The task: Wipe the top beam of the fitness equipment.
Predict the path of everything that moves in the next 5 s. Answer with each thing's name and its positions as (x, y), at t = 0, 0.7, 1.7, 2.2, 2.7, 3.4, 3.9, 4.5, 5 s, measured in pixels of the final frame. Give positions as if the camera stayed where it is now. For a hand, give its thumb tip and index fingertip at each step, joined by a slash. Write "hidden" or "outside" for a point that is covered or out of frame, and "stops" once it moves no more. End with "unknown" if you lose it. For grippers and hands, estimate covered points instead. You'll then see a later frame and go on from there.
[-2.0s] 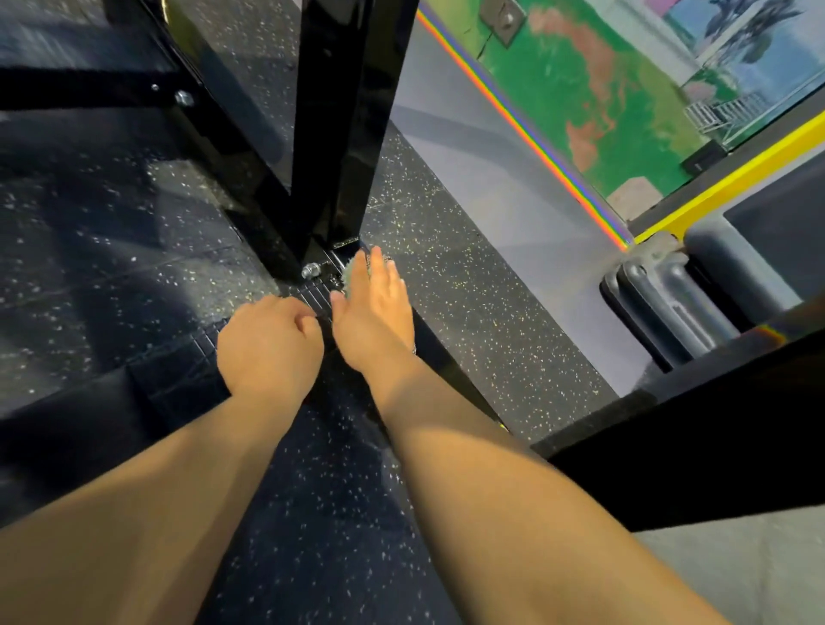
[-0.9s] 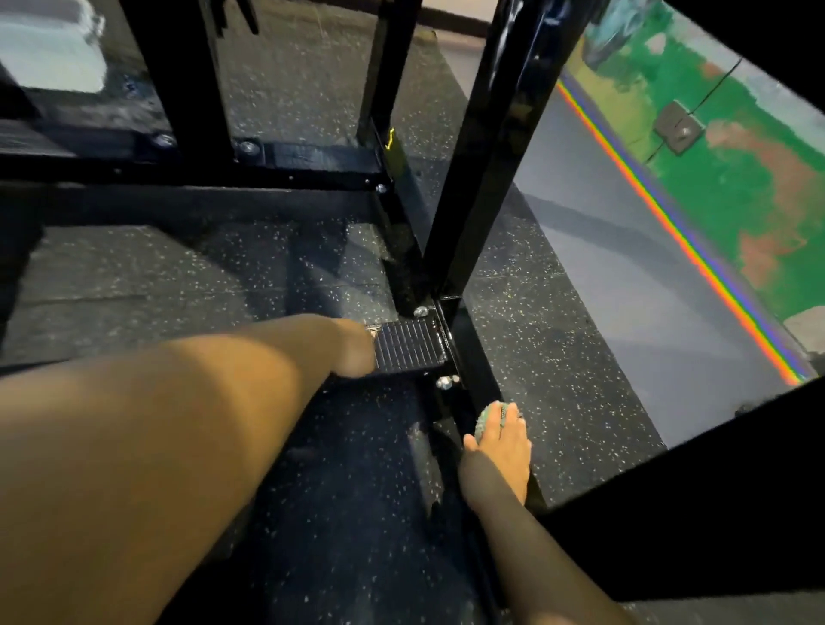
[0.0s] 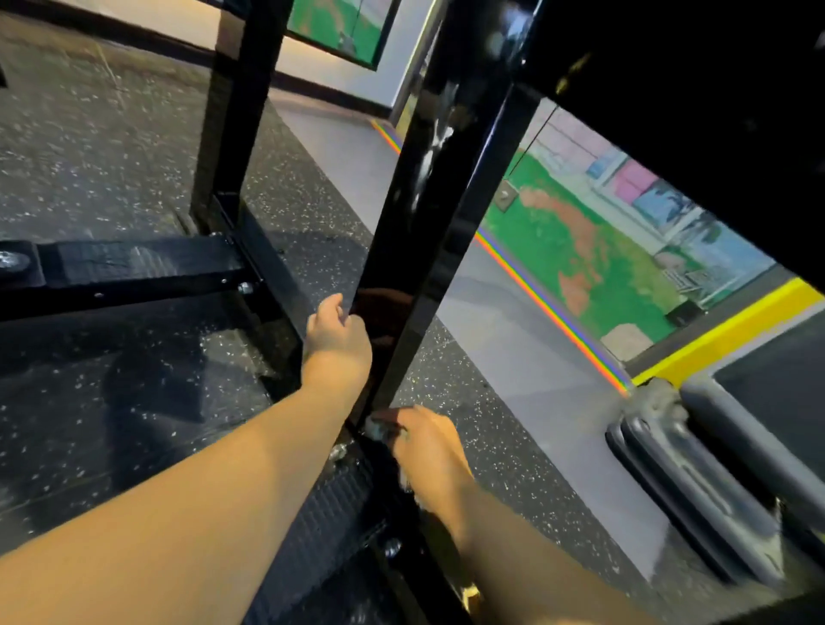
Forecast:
blue-grey cleaning cloth: (383, 430) (500, 162) (412, 128) (448, 75) outside outside outside outside outside
left hand: (346, 313)/(341, 294) (347, 206)/(384, 210) (355, 142)/(382, 166) (369, 134)/(395, 145) (364, 25)/(415, 66) (415, 39)/(441, 47) (406, 27)/(444, 37) (385, 102)/(433, 117) (372, 121)/(416, 134)
right hand: (402, 432)/(377, 421) (400, 196)/(370, 171) (424, 141)/(379, 93) (468, 92)/(424, 41) outside outside outside outside (422, 78)/outside

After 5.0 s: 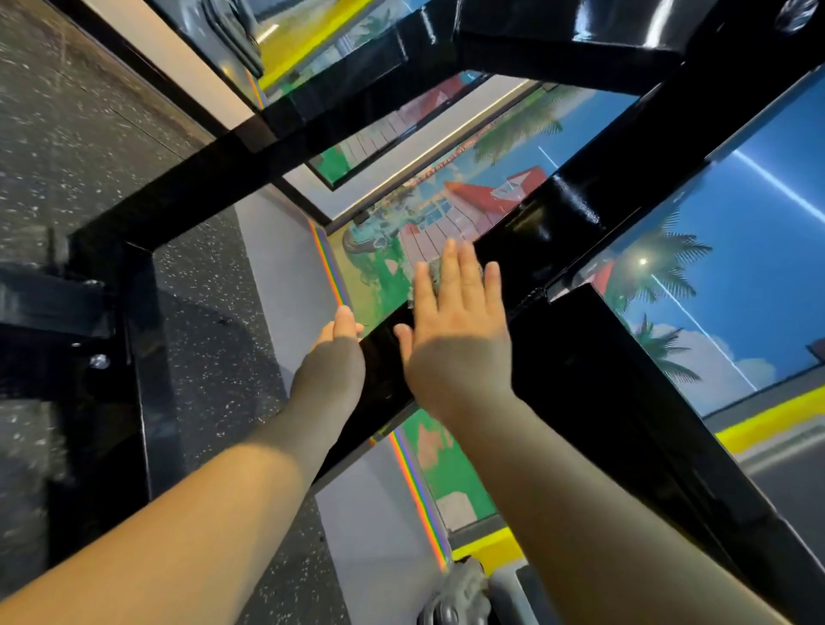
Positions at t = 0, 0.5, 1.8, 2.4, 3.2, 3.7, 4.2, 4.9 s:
blue-grey cleaning cloth: (437, 274) (435, 276) (335, 355) (451, 286) (637, 174) (522, 252) (390, 342) (431, 273)
left hand: (340, 307)/(368, 328) (330, 315)/(349, 332) (239, 382)/(276, 419) (349, 291)/(359, 310) (424, 267)/(422, 264) (396, 268)/(408, 288) (318, 310)/(356, 344) (306, 335)/(336, 363)
right hand: (398, 311)/(425, 241) (393, 310)/(422, 238) (316, 421)/(333, 356) (406, 293)/(426, 224) (626, 130)/(633, 75) (413, 318)/(431, 252) (391, 316)/(385, 291) (399, 346)/(428, 275)

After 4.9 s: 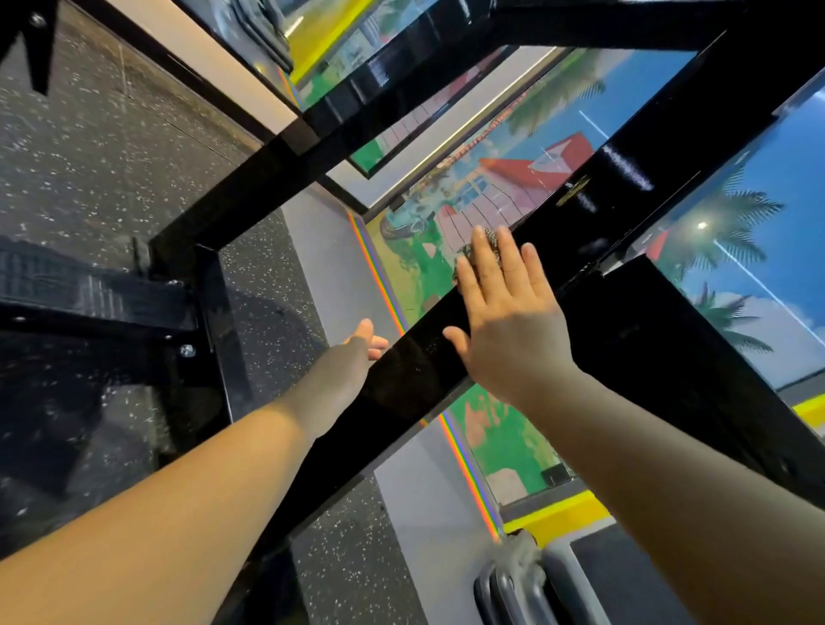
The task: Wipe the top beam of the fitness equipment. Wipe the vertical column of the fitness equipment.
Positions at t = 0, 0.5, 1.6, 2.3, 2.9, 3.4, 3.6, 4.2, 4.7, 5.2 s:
blue-grey cleaning cloth: (477, 256) (317, 399) (357, 473) (350, 465) hidden hidden hidden hidden hidden hidden
left hand: (362, 321)/(391, 346) (277, 372)/(317, 396) (305, 377)/(323, 409) (218, 319)/(186, 328) unknown
right hand: (451, 328)/(474, 258) (336, 407)/(333, 415) (370, 498)/(348, 498) (375, 407)/(360, 415) unknown

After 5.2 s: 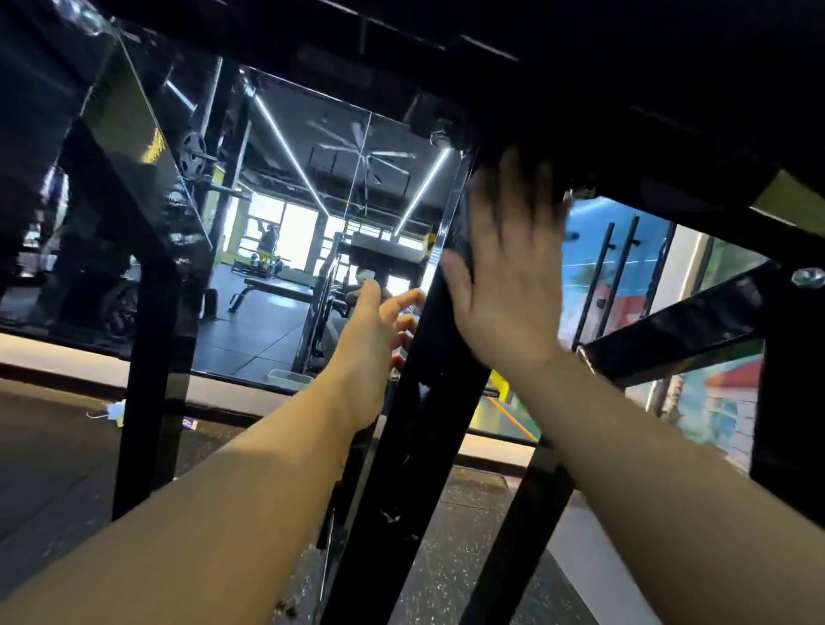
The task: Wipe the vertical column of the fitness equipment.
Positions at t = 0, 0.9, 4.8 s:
blue-grey cleaning cloth: (423, 355) (392, 438) hidden
left hand: (376, 278)/(434, 289) (345, 367)/(397, 378) (356, 445)/(391, 456)
right hand: (445, 241)/(480, 172) (367, 488)/(357, 429) unknown

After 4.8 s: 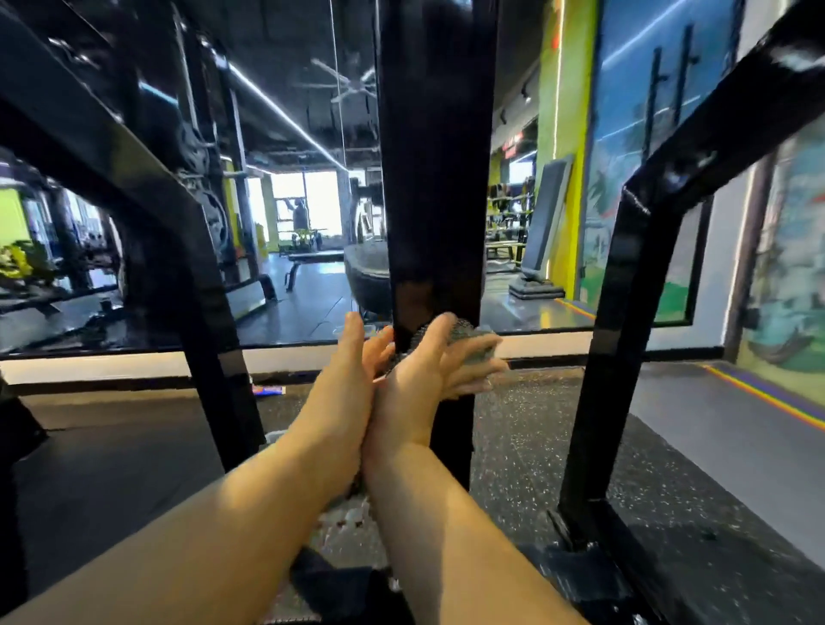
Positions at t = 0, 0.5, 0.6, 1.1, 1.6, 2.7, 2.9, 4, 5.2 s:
blue-grey cleaning cloth: hidden hidden hidden (464, 413) (476, 323) outside (379, 37) (420, 457) (459, 557)
left hand: (364, 311)/(416, 321) outside/(362, 18) outside/(350, 18) (434, 322)/(450, 279) (443, 307)/(467, 273) (334, 41)/(379, 58) (317, 20)/(374, 18) (361, 407)/(405, 411) (393, 445)/(423, 435)

